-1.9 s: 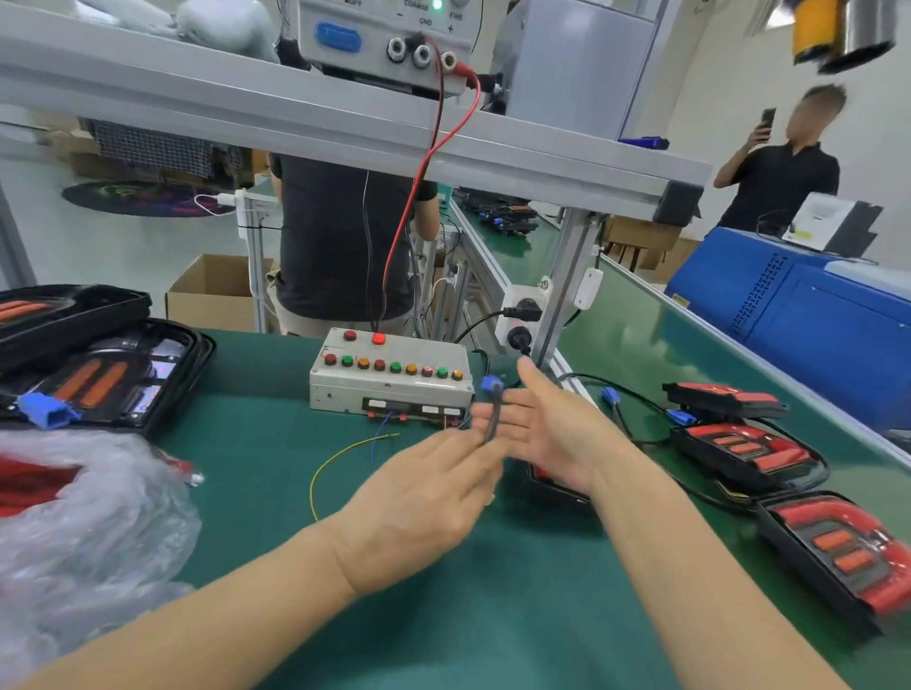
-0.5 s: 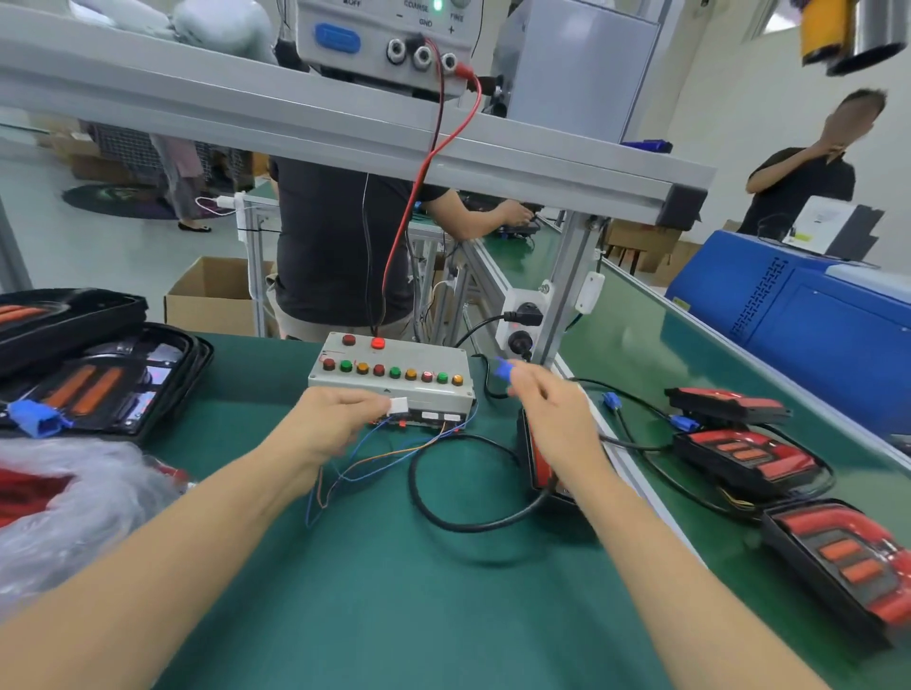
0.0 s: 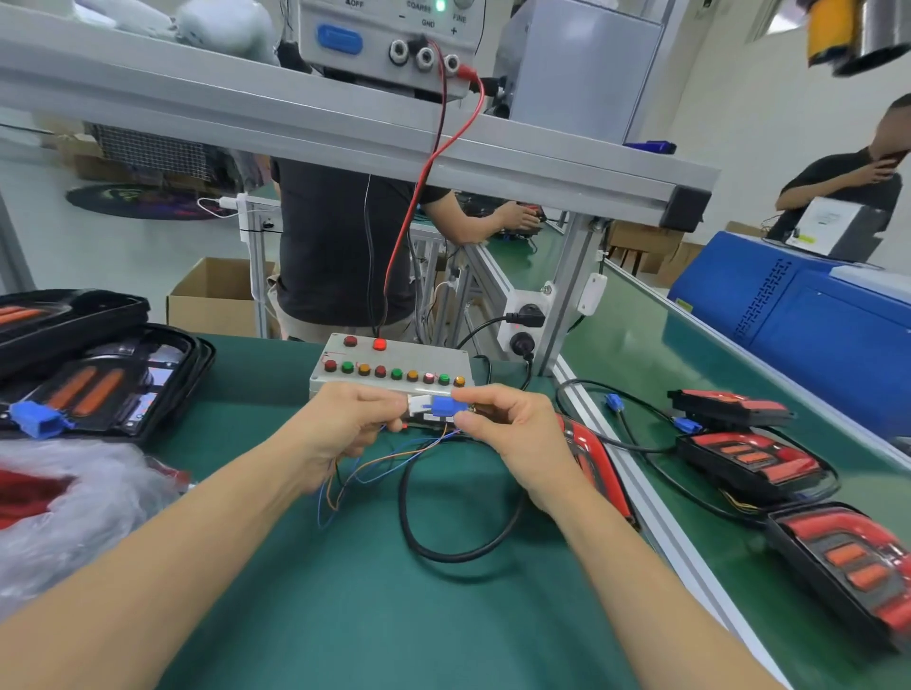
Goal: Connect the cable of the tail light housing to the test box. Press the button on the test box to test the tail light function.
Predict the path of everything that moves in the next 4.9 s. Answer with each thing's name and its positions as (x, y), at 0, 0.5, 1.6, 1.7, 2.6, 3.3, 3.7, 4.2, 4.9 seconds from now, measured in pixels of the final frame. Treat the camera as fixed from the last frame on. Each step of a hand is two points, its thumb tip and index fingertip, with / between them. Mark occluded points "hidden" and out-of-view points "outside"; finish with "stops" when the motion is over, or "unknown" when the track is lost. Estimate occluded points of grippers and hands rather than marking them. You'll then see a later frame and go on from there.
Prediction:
red tail light with black housing: (595, 469) (595, 469) (568, 468) (558, 462) (561, 440) (563, 439) stops
black cable with blue plug: (444, 558) (430, 560) (467, 590) stops
white connector with colored wires: (419, 405) (423, 420) (473, 474) stops
left hand: (405, 404)/(411, 430) (421, 416)/(420, 432) (306, 412)/(329, 352) (306, 412)/(329, 352) (315, 395)/(335, 351) (425, 435)/(440, 365) (442, 439)/(439, 365) (454, 442)/(446, 369) (435, 438)/(446, 371)
right hand: (451, 420)/(448, 399) (446, 433)/(445, 410) (589, 446)/(588, 482) (583, 444)/(570, 461) (605, 441)/(581, 432) (604, 443)/(579, 431) (601, 441)/(577, 430) (601, 442)/(578, 433) (620, 442)/(584, 429)

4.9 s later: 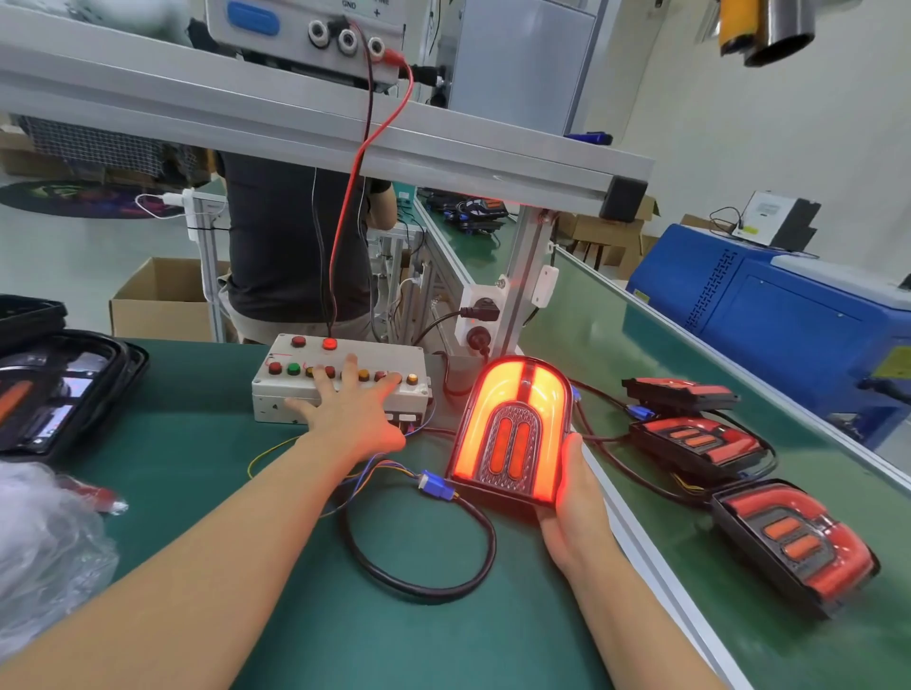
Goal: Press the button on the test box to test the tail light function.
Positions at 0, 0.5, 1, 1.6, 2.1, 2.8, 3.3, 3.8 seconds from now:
red tail light with black housing: (512, 431) (513, 433) (511, 434) (508, 438) (509, 450) (521, 458) (521, 458) (514, 450)
black cable with blue plug: (423, 593) (423, 593) (423, 593) (423, 593) (423, 593) (410, 604) (435, 536) (496, 525)
white connector with colored wires: (421, 481) (421, 481) (421, 481) (421, 481) (421, 481) (418, 453) (332, 439) (400, 462)
left hand: (388, 438)/(400, 369) (382, 437)/(399, 368) (379, 428)/(397, 368) (372, 416)/(399, 366) (373, 402)/(400, 363) (431, 460)/(437, 445) (329, 447)/(340, 416) (466, 519)/(480, 501)
right hand: (571, 433)/(537, 421) (570, 436)/(536, 426) (568, 433)/(533, 425) (563, 433)/(533, 436) (551, 438)/(533, 448) (419, 453)/(431, 427) (521, 370)/(533, 404) (566, 432)/(565, 444)

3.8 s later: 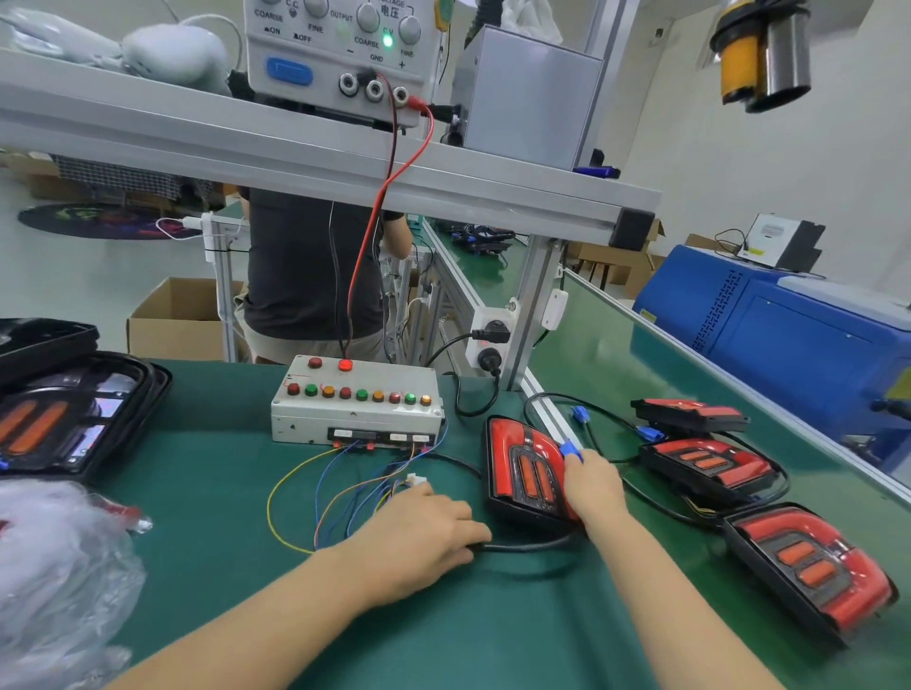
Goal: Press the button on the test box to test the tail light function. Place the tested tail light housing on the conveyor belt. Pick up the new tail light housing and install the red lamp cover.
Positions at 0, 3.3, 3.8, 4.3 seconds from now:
red tail light with black housing: (530, 472) (765, 477) stops
black cable with blue plug: (510, 546) (698, 493) stops
white connector with colored wires: (416, 482) (430, 516) (423, 512) hidden
black tail light housing: (40, 344) (40, 344) (20, 347) (39, 271)
left hand: (480, 540)/(494, 522) (79, 390)/(56, 334) outside (108, 338)/(89, 308)
right hand: (577, 454)/(576, 465) (414, 545)/(411, 504) (409, 501)/(399, 476) (320, 445)/(321, 435)

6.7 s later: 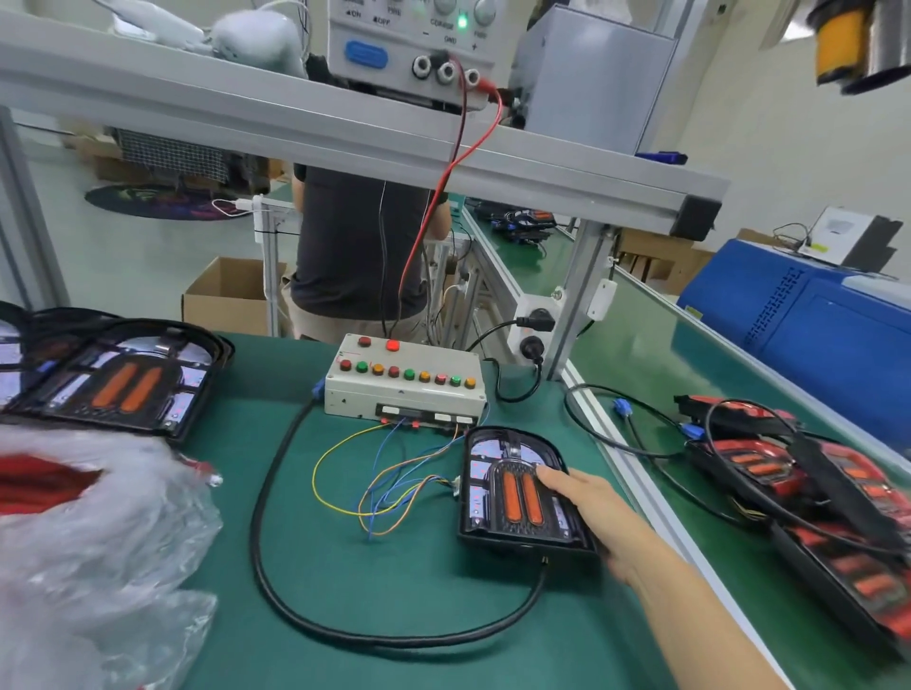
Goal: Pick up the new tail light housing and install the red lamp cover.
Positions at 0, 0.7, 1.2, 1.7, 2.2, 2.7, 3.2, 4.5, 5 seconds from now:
black tail light housing: hidden hidden hidden (518, 495) (518, 495) (517, 496) (469, 446) (458, 470) (478, 462)
red curved lamp cover: hidden hidden hidden (157, 392) (279, 425) stops
red curved lamp cover: hidden hidden hidden (395, 377) (523, 389) (568, 445) (512, 414) (499, 444) (516, 442)

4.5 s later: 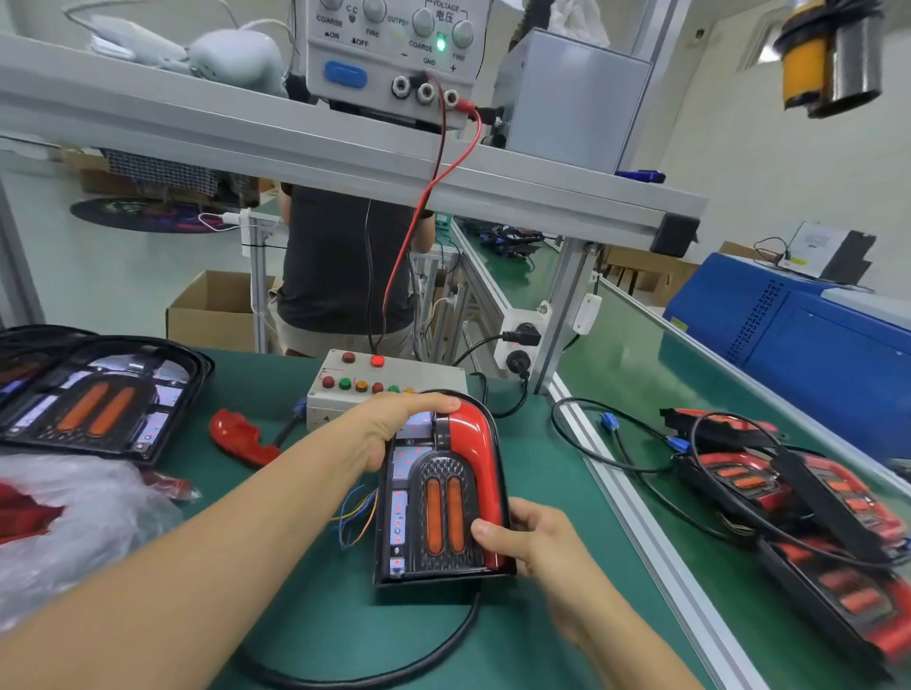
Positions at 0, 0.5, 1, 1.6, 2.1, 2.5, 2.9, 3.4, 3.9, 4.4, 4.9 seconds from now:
black tail light housing: (441, 491) (461, 482) hidden hidden hidden hidden (504, 500) (504, 500) (494, 498) (487, 484) (486, 483)
red curved lamp cover: (484, 462) (501, 461) hidden hidden hidden hidden (533, 474) (529, 472) stops
red curved lamp cover: hidden hidden hidden hidden hidden hidden (443, 426) (531, 434) (531, 448) (446, 467) (446, 471)
left hand: (463, 412)/(458, 420) (419, 395)/(408, 404) unknown
right hand: (470, 528)/(461, 512) (487, 513)/(481, 514) unknown

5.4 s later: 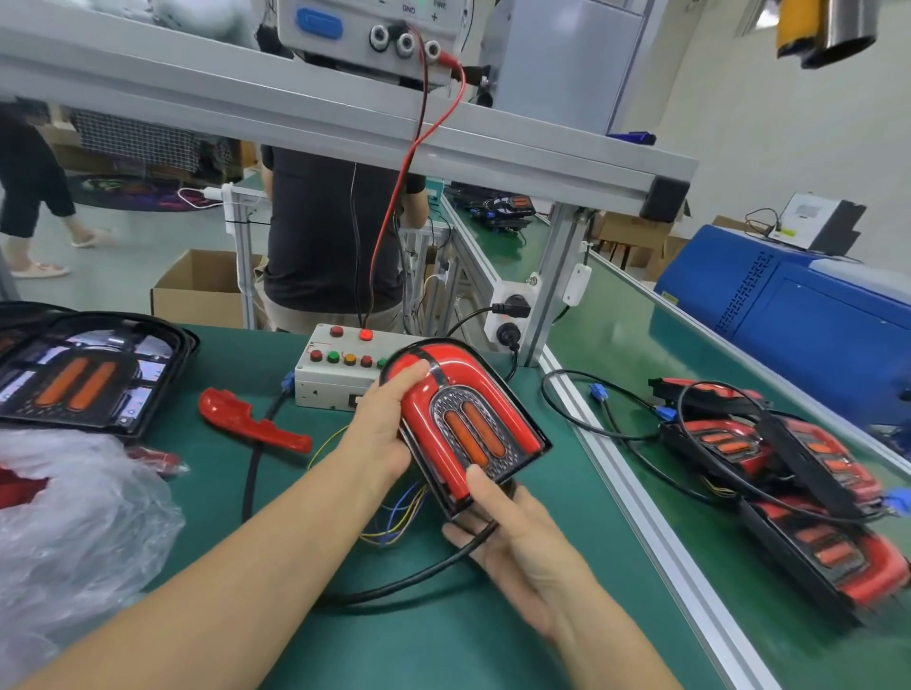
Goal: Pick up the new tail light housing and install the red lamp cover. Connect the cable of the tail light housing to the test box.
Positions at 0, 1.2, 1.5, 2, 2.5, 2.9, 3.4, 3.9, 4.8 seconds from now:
white connector with colored wires: (421, 465) (421, 465) (421, 465) (421, 465) (421, 465) (421, 465) (421, 465) (421, 465) (461, 442)
black tail light housing: (464, 421) (472, 409) (512, 435) (552, 429) (580, 426) (539, 446) (531, 430) stops
black cable with blue plug: (363, 596) (363, 596) (363, 596) (397, 590) (385, 618) (375, 611) (367, 604) (328, 483) (465, 540)
red curved lamp cover: (495, 401) (518, 401) (562, 433) (592, 426) (616, 420) (577, 439) (567, 428) (567, 428) hidden
red curved lamp cover: (426, 427) (430, 400) (466, 410) (515, 404) (551, 401) (508, 423) (492, 403) stops
left hand: (439, 371)/(433, 373) (474, 368)/(476, 362) (528, 385)/(539, 362) (252, 495)/(291, 517) (297, 468)/(321, 466) (291, 437)/(324, 431) (292, 406)/(273, 402) (245, 312)/(248, 309) (441, 428)/(442, 440)
right hand: (462, 474)/(454, 465) (615, 423)/(518, 428) (585, 423)/(493, 391) unknown

